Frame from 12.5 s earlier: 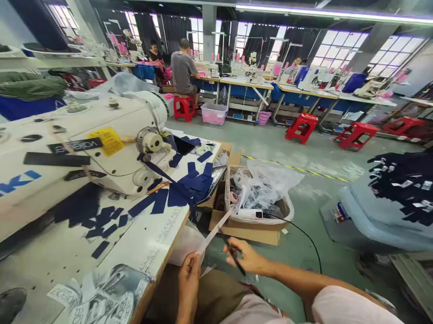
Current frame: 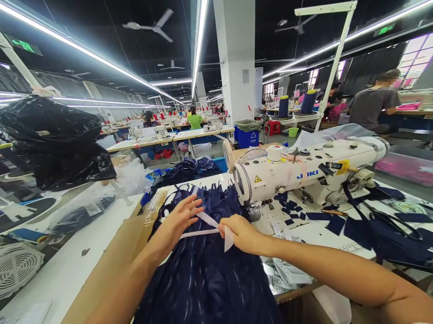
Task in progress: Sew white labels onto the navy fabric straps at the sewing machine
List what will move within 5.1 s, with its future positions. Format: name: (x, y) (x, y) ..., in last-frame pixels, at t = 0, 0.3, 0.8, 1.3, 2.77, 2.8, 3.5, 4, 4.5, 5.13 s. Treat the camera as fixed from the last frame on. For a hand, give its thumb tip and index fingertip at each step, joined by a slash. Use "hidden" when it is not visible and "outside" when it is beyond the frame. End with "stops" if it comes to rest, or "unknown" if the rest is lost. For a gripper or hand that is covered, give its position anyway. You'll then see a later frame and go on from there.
white fabric ribbon: (211, 225) (219, 231) (204, 233) (193, 239) (230, 244) (230, 244) (221, 251) (220, 250) stops
bundle of navy fabric straps: (203, 261) (203, 261) (203, 261) (203, 261) (203, 261) (203, 261) (203, 261) (203, 261) (203, 261) (210, 268)
left hand: (193, 210)/(199, 198) (217, 239)/(221, 221) (178, 234)/(178, 245) (138, 240)/(145, 244) (219, 246)/(222, 258) (219, 246)/(221, 258) (216, 243)/(219, 250) (216, 237)/(213, 247) (210, 249)/(206, 263) (182, 288)/(179, 254)
right hand: (221, 229)/(224, 240) (220, 228)/(225, 239) (224, 223)/(221, 236) (230, 219)/(235, 238) (230, 228)/(234, 239) (231, 228)/(236, 238) (238, 246)/(223, 248) (221, 237)/(215, 243) (227, 235)/(228, 240) (228, 233)/(233, 215)

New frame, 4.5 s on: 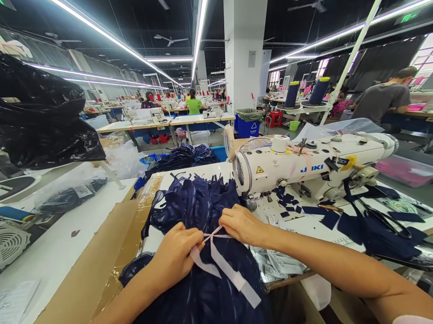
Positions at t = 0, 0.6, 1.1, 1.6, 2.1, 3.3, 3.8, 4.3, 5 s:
white fabric ribbon: (211, 238) (212, 235) (144, 198) (151, 205) stops
bundle of navy fabric straps: (200, 257) (201, 254) (183, 243) (169, 241) (164, 243) (167, 244) (178, 235) (164, 226) (175, 228)
left hand: (203, 239)/(199, 252) (173, 275)/(171, 240) unknown
right hand: (222, 225)/(222, 229) (222, 223)/(228, 205) (145, 213)/(154, 195) (175, 196)/(174, 183) (192, 230)/(180, 226) (191, 217)/(177, 225) unknown

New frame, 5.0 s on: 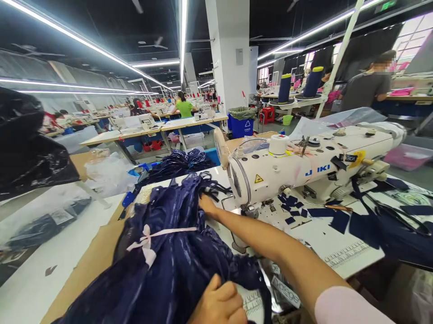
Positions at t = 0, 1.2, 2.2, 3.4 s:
bundle of navy fabric straps: (166, 257) (140, 253) (150, 241) (150, 241)
metal tray of white labels: (284, 286) (284, 286) (296, 282) (292, 270)
left hand: (230, 299)/(225, 318) (215, 269)/(229, 262) (243, 238)/(252, 229) (238, 224)/(239, 215)
right hand: (195, 193)/(194, 195) outside (272, 279)/(261, 270) (275, 199)/(270, 201)

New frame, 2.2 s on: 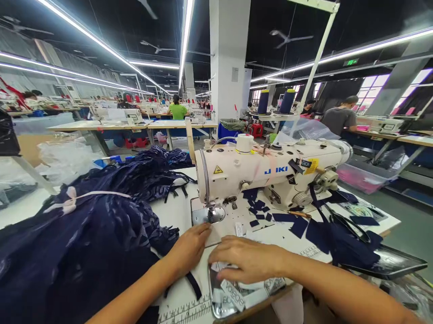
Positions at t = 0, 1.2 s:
metal tray of white labels: (245, 286) (247, 276)
left hand: (202, 240)/(214, 232) (201, 226)/(205, 216)
right hand: (218, 282)/(210, 273) (242, 201)/(237, 204)

